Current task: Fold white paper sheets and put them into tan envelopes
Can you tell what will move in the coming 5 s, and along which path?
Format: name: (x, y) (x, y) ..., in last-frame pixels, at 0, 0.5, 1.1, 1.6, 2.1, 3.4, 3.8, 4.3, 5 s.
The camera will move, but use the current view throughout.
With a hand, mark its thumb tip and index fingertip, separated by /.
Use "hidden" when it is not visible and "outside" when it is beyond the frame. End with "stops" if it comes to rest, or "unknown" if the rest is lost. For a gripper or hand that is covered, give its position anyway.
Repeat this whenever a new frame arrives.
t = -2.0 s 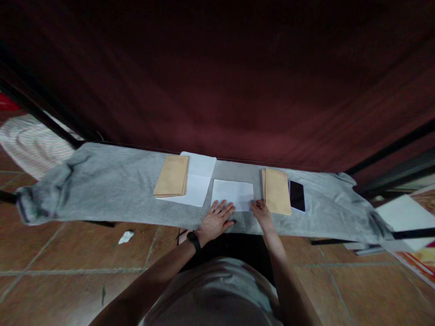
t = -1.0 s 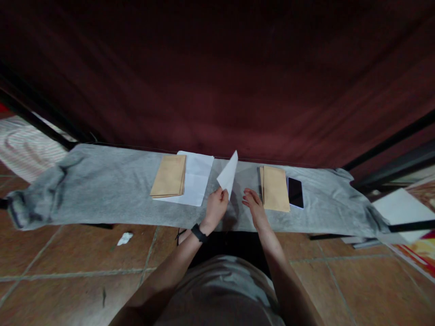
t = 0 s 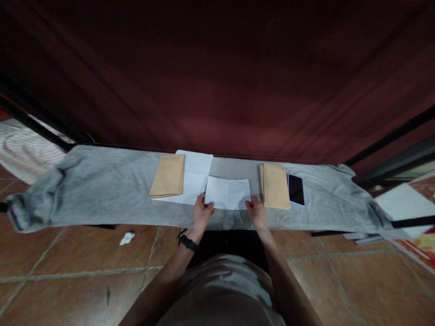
left hand: (213, 203)/(207, 195) (214, 203)/(210, 196) (213, 206)/(212, 203) (212, 205)/(213, 201) (224, 207)/(219, 205) (211, 220)/(218, 216) (214, 206)/(214, 205) (215, 197)/(213, 197) (216, 191)/(214, 189)
right hand: (247, 202)/(248, 198) (224, 215)/(225, 202) (240, 211)/(248, 199) (228, 217)/(229, 203) (230, 213)/(223, 201) (244, 219)/(237, 215) (242, 208)/(241, 209) (241, 201)/(242, 197) (241, 195)/(244, 190)

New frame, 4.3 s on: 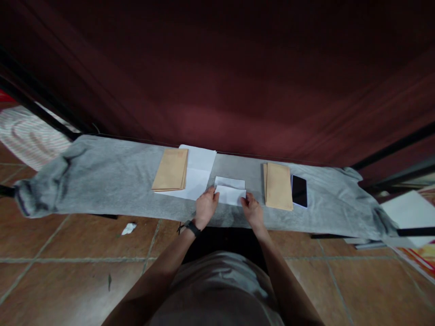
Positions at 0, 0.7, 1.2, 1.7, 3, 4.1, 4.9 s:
left hand: (217, 194)/(215, 194) (218, 188)/(216, 186) (218, 186)/(215, 183) (220, 185)/(217, 183) (219, 184)/(216, 182) (234, 211)/(230, 193) (235, 213)/(234, 196)
right hand: (243, 200)/(244, 196) (243, 193)/(246, 189) (242, 190)/(245, 186) (235, 192)/(236, 184) (231, 195)/(234, 185) (232, 196)/(233, 185) (244, 200)/(246, 190)

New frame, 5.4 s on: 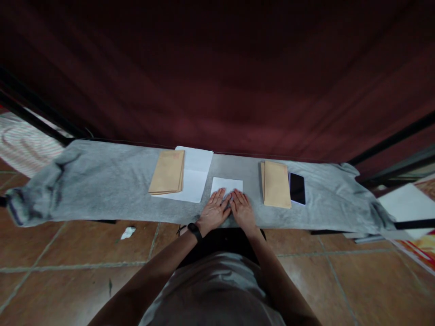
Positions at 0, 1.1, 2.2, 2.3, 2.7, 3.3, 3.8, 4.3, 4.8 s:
left hand: (230, 209)/(231, 195) (234, 196)/(232, 185) (225, 195)/(224, 183) (225, 195)/(225, 183) (227, 196)/(225, 183) (230, 196)/(225, 183) (230, 196)/(224, 183) (239, 199)/(240, 190) (236, 194)/(237, 184)
right hand: (232, 203)/(231, 194) (237, 203)/(238, 193) (228, 192)/(228, 184) (230, 192)/(231, 184) (235, 193)/(238, 183) (240, 197)/(242, 187) (238, 204)/(238, 194) stops

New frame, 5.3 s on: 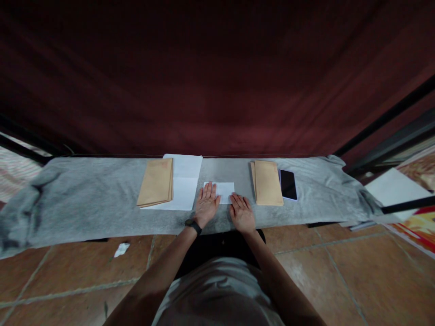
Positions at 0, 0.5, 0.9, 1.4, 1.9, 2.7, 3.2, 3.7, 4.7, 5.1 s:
left hand: (219, 197)/(215, 185) (220, 212)/(220, 199) stops
right hand: (231, 207)/(230, 197) (231, 206)/(229, 197) (218, 202)/(216, 194) (221, 197)/(220, 187) (228, 198)/(229, 188) (229, 199)/(228, 190) (228, 204)/(227, 194) (220, 201)/(218, 192) (230, 211)/(229, 200) (229, 211)/(229, 199)

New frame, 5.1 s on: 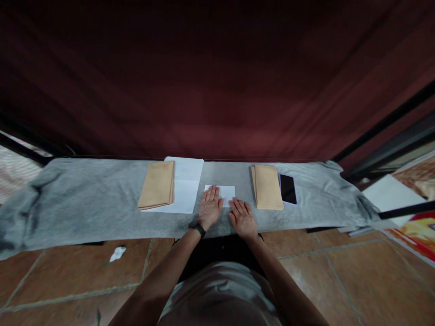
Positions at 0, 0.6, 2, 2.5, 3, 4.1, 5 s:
left hand: (222, 200)/(218, 189) (216, 201)/(210, 190) (212, 198)/(212, 191) (214, 202)/(214, 191) (223, 217)/(220, 203) (221, 223)/(214, 204) (218, 211)/(217, 199)
right hand: (230, 215)/(230, 203) (233, 207)/(232, 199) (228, 207)/(223, 201) (225, 210)/(222, 201) (219, 204)/(218, 194) (233, 200)/(234, 196) (222, 208)/(221, 198)

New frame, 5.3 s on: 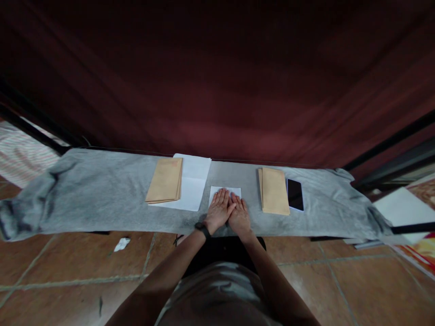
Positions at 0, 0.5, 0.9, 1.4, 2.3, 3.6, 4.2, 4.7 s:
left hand: (233, 205)/(228, 192) (222, 203)/(219, 190) (220, 204)/(217, 192) (220, 204)/(217, 191) (223, 206)/(218, 192) (223, 221)/(225, 208) stops

